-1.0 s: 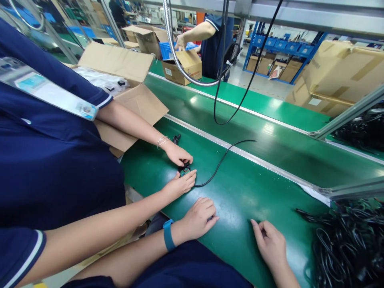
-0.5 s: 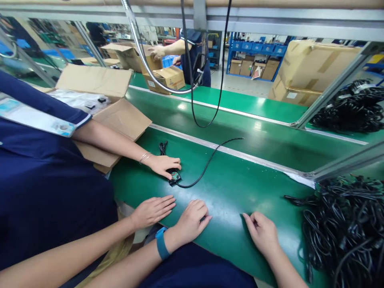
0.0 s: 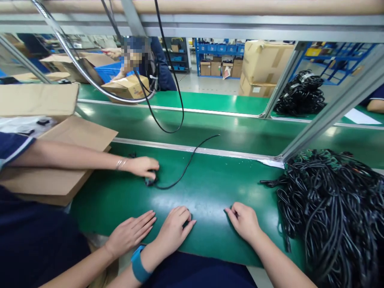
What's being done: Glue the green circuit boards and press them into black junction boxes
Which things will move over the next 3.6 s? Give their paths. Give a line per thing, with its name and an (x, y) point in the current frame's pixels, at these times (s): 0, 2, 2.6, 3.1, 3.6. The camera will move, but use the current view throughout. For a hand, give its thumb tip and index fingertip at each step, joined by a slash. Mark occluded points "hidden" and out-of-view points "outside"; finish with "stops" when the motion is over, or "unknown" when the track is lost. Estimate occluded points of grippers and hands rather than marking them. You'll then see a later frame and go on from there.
white foam sheet: hidden hidden hidden (113, 181) (122, 165)

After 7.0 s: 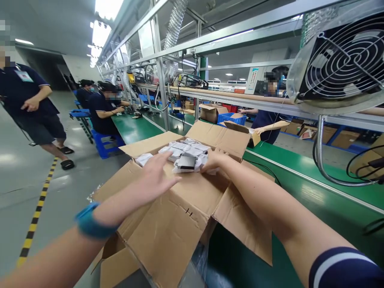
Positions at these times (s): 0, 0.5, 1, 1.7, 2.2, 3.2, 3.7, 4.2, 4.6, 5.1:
white foam wrapper: (185, 167) (194, 164) outside (277, 250) stops
bundle of white foam wrappers: (202, 158) (216, 156) outside outside outside outside outside outside outside (265, 284)
black junction box shell: (187, 162) (189, 164) outside (337, 278) (337, 278) (337, 278) (337, 278) (312, 266) (296, 259) hidden
left hand: (181, 176)/(174, 152) (193, 172)/(192, 162) outside outside outside outside outside outside outside (256, 257)/(248, 265)
right hand: (200, 173)/(209, 151) (217, 170)/(221, 147) outside outside outside outside outside (376, 287)/(366, 281) (286, 254)/(275, 243) (317, 257)/(312, 247)

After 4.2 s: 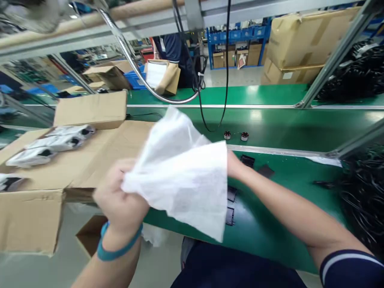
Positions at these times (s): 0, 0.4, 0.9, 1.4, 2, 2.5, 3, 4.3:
white foam wrapper: (174, 173) (174, 173) (174, 173) (172, 163) (181, 170) (177, 166) (130, 127) (140, 227)
bundle of white foam wrappers: (183, 176) (168, 198) (170, 196) (165, 198) (171, 205) (170, 198) (159, 154) (146, 251)
left hand: (146, 171)/(145, 170) (152, 202)/(154, 205) (160, 186)/(158, 193) (151, 189)/(152, 184) (172, 172)/(175, 177) (158, 163)/(161, 169) (113, 95)/(110, 126) (142, 231)/(150, 230)
right hand: (210, 160)/(209, 159) (178, 172)/(172, 170) (202, 161)/(201, 157) (170, 153)/(175, 157) (184, 154)/(190, 155) (190, 157)/(192, 160) (202, 157)/(202, 152) (142, 270)/(138, 256)

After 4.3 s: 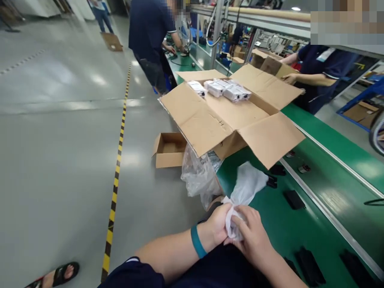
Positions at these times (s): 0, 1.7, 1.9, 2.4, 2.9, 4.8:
black junction box shell: hidden outside outside (338, 280) (338, 280) hidden
black junction box shell: (357, 266) (357, 266) (357, 266) (340, 258) (353, 272) (353, 272)
black junction box shell: hidden (292, 198) (292, 198) (298, 203) (343, 234) (368, 274)
left hand: (237, 203)/(241, 209) (256, 253)/(269, 228) outside/(323, 276) (301, 222)/(308, 215) (363, 253)/(340, 233) unknown
right hand: (231, 234)/(232, 220) outside outside/(354, 285) (335, 257)/(337, 249) outside unknown

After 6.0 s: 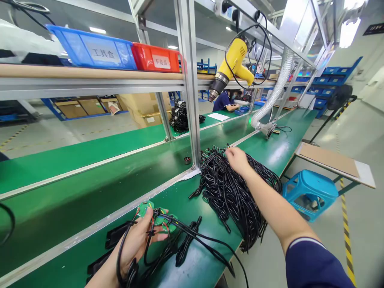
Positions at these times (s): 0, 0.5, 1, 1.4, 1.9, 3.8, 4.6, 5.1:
green circuit board with cables: (145, 210) (142, 213) (137, 228) (135, 235) (144, 218) outside outside (103, 247)
green circuit board with cables: (160, 216) (160, 220) (161, 232) (160, 238) (164, 227) outside outside outside
green circuit board with cables: (170, 224) (170, 228) (167, 246) (166, 252) (173, 246) outside outside outside
pair of green circuit boards with cables: (228, 149) (245, 138) (216, 111) (187, 181) stops
left hand: (159, 205)/(166, 212) (158, 207)/(166, 214) (154, 222)/(171, 222) (152, 232)/(167, 230) (121, 239)/(161, 234) outside outside (87, 265)/(95, 259)
right hand: (225, 156)/(224, 156) (243, 146)/(248, 140) (215, 132)/(222, 119) (175, 202)/(179, 199) (174, 242)/(173, 249) (218, 197)/(210, 190) outside (104, 250)/(118, 232)

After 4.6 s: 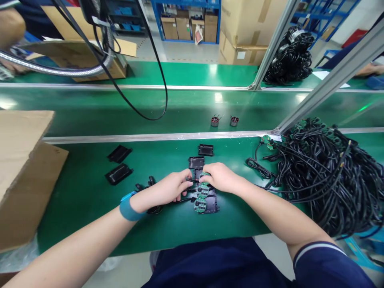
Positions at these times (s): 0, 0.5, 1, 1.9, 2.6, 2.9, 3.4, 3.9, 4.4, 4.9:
green circuit board with cables: (204, 178) (204, 151) (206, 147) stops
green circuit board with cables: (203, 191) (203, 191) (202, 205) (197, 162) (200, 153) (200, 153) (200, 153) hidden hidden hidden
green circuit board with cables: (200, 205) (200, 205) (200, 205) (200, 205) (201, 219) (202, 177) (202, 173) hidden hidden hidden
pair of green circuit boards with cables: (268, 142) (268, 142) (268, 142) (268, 142) (268, 142) (268, 142) (269, 134) hidden (260, 141) (208, 183)
left hand: (193, 184)/(191, 185) (194, 155)/(195, 154) (200, 210)/(194, 204) (188, 173)/(187, 167) (203, 229)/(204, 213) (201, 184)/(205, 171) (203, 177)/(203, 163) (275, 169)/(280, 100) (313, 211)/(276, 171) (191, 204)/(205, 192)
right hand: (199, 181)/(202, 180) (201, 153)/(208, 147) (201, 212)/(208, 202) (195, 163)/(196, 162) (209, 233)/(210, 205) (220, 211)/(221, 195) (280, 144)/(282, 142) unknown

